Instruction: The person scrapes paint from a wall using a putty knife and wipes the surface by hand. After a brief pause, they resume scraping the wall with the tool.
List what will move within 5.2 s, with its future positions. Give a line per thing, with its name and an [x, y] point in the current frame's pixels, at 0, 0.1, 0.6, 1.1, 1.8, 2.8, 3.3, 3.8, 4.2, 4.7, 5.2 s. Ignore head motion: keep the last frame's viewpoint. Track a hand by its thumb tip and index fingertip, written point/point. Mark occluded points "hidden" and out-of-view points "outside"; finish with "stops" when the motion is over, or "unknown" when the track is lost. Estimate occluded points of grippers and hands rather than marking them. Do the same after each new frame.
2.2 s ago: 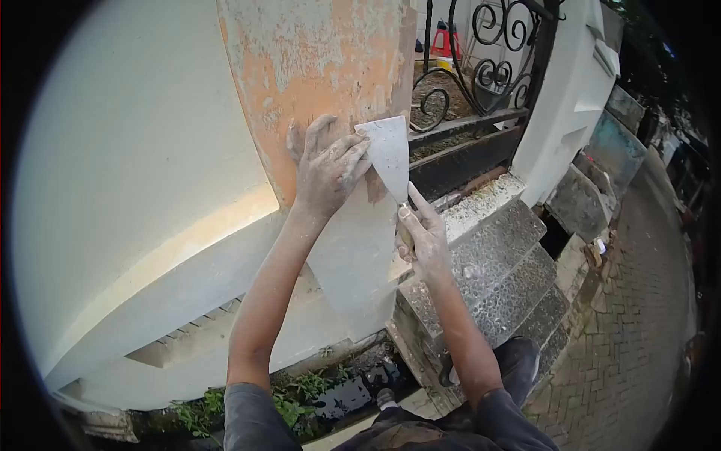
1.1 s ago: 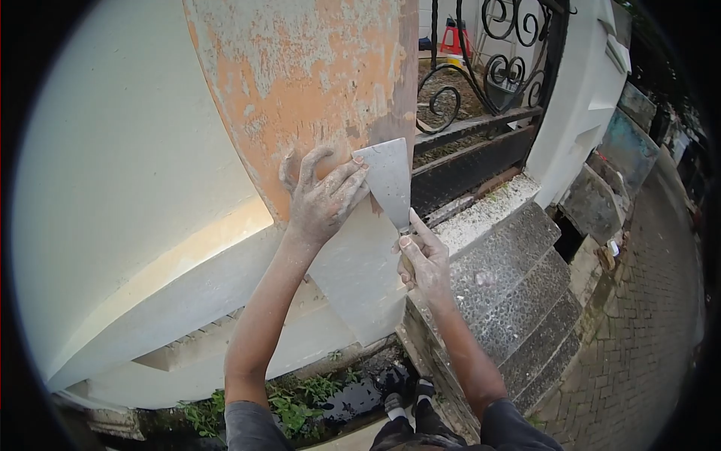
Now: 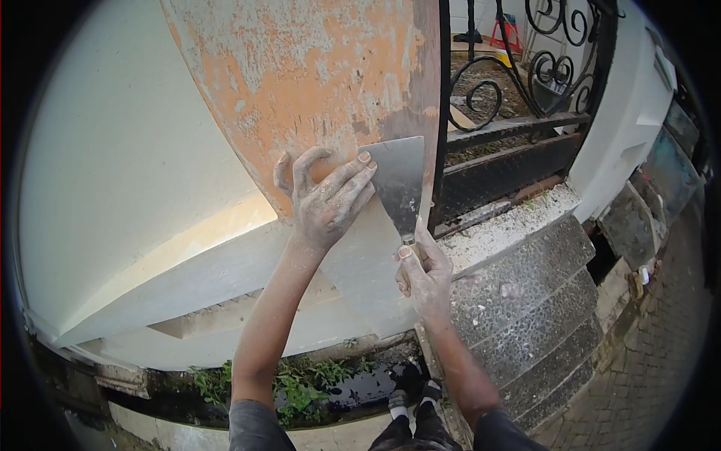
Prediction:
metal putty knife with wooden handle: [402, 207] [401, 200] [404, 206] [403, 208] [405, 224] [403, 222] [403, 226] [409, 218] [403, 195] [398, 194] [409, 203]
left hand: [369, 187]/[371, 170] [366, 179]/[367, 161] [370, 188]/[372, 169] [368, 188]/[369, 172] [372, 203]/[375, 186] [369, 198]/[374, 184] [369, 200]/[374, 187] [374, 190]/[380, 173] [363, 168]/[368, 151] [357, 170]/[364, 152] [375, 172]/[380, 146]

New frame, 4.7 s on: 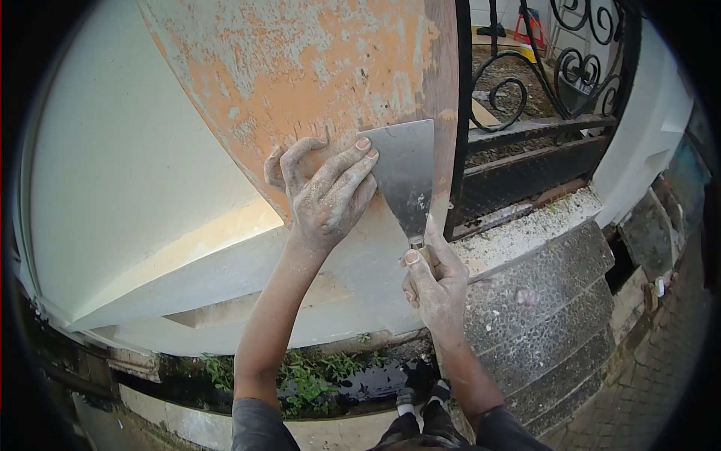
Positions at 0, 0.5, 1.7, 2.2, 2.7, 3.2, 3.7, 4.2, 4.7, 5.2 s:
metal putty knife with wooden handle: [410, 205] [422, 215] [500, 323] [509, 330] [527, 344] [533, 356] [537, 383] [511, 417] [499, 407] [518, 389]
left hand: [366, 178]/[372, 160] [385, 179]/[391, 154] [421, 182]/[442, 120] [432, 153]/[446, 83] [428, 306]/[442, 289] [458, 264]/[495, 216] [473, 143]/[493, 48] [398, 209]/[424, 174] [360, 244]/[387, 215] [391, 285]/[406, 243]
right hand: [413, 255]/[426, 216] [420, 255]/[434, 218] [494, 354]/[505, 332] [501, 359]/[512, 338] [518, 373]/[531, 353] [519, 387]/[536, 366] [520, 409]/[539, 390] [490, 441]/[512, 422] [481, 437]/[503, 415] [494, 417]/[492, 419]

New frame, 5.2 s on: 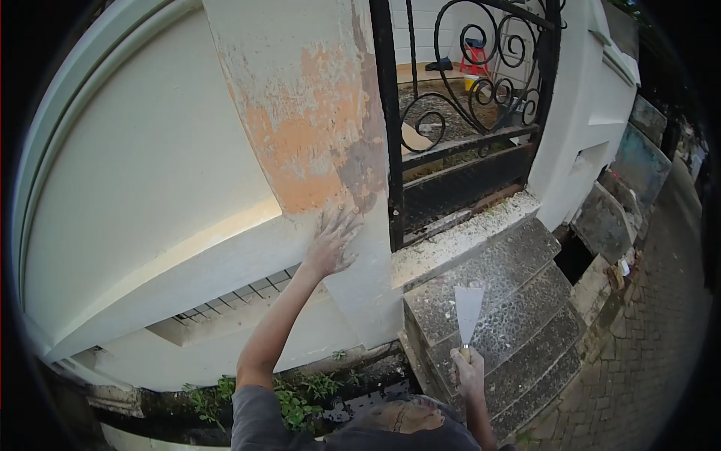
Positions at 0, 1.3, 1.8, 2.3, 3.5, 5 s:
metal putty knife with wooden handle: [467, 325] [439, 378] [429, 398] hidden [413, 395] [406, 214]
left hand: [354, 257]/[361, 225] [350, 412]/[343, 402] [357, 429]/[356, 420] outside [387, 413]/[380, 401] [369, 143]/[359, 104]
right hand: [455, 352]/[454, 356] [445, 396]/[452, 390] [437, 416]/[444, 407] [415, 443]/[416, 440] [422, 416]/[424, 413] [397, 241]/[398, 231]

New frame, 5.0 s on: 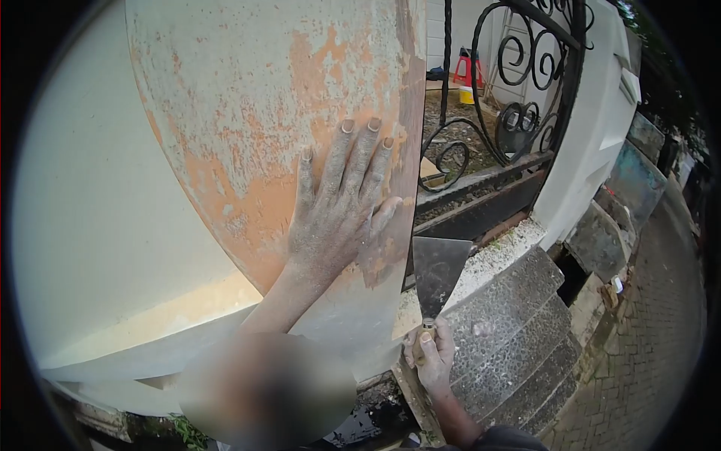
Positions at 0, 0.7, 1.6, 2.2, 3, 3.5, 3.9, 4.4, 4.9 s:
metal putty knife with wooden handle: [434, 295] [421, 309] [379, 291] [356, 305] [348, 282] [355, 294] [358, 291] [365, 280] [370, 283]
left hand: [397, 208]/[387, 143] [294, 191]/[235, 133] [289, 291]/[286, 267] [341, 314]/[345, 294] [331, 284]/[331, 262] [342, 302]/[335, 275] [335, 287]/[342, 275] [358, 286]/[349, 265] [347, 281]/[356, 266]
right hand: [423, 334]/[423, 317] [416, 348]/[416, 328] [384, 336]/[380, 310] [373, 344]/[376, 308] [360, 323]/[366, 285] [369, 335]/[370, 304] [372, 337]/[374, 304] [378, 326]/[380, 294] [381, 325]/[383, 295]

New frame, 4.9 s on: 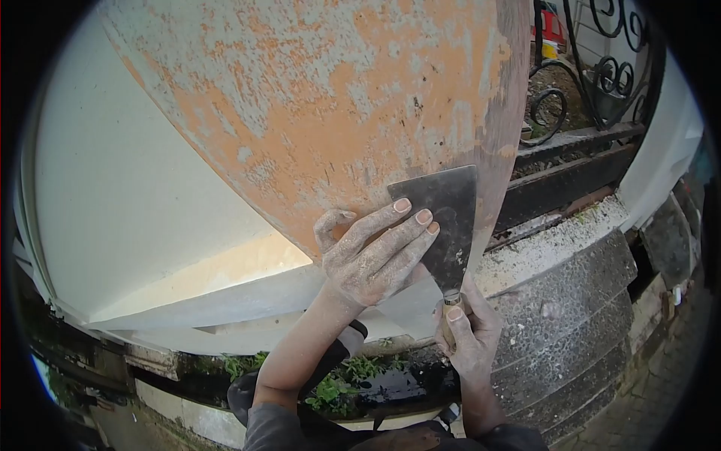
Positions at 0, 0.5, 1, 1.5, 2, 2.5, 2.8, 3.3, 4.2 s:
metal putty knife with wooden handle: [446, 256] [447, 268] [440, 264] [439, 254] [439, 267] [432, 278] [431, 272] [429, 285] [424, 281]
left hand: [417, 252]/[430, 234] [428, 266]/[425, 246] [422, 260]/[420, 243] [409, 252]/[422, 239] [403, 253]/[418, 242] [401, 265]/[413, 255] [397, 256]/[412, 247] [402, 264]/[415, 259] [396, 268]/[409, 260]
right hand: [451, 311]/[461, 271] [451, 316]/[461, 277] [444, 318]/[455, 278] [442, 314]/[456, 274] [439, 317]/[453, 278] [434, 322]/[446, 285] [433, 320]/[447, 282] [433, 327]/[447, 291] [428, 326]/[442, 290]

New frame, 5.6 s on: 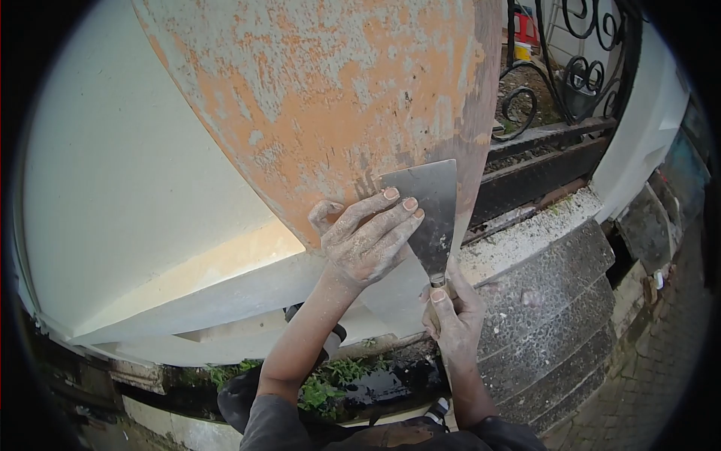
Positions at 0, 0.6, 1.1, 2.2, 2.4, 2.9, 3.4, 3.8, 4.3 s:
metal putty knife with wooden handle: [431, 245] [439, 244] [445, 257] [435, 241] [430, 257] [422, 265] [417, 257] [416, 257] [419, 266]
left hand: [403, 234]/[417, 222] [411, 231]/[426, 221] [416, 243]/[430, 235] [406, 227]/[419, 219] [406, 241]/[416, 236] [400, 251]/[409, 242] [393, 245]/[402, 238] [387, 237]/[398, 231] [392, 248]/[402, 243]
right hand: [434, 295]/[445, 258] [442, 296]/[452, 262] [447, 298]/[456, 266] [435, 291]/[449, 256] [432, 300]/[444, 266] [426, 306]/[437, 272] [420, 303]/[433, 267] [420, 302]/[433, 267] [423, 308]/[434, 275]

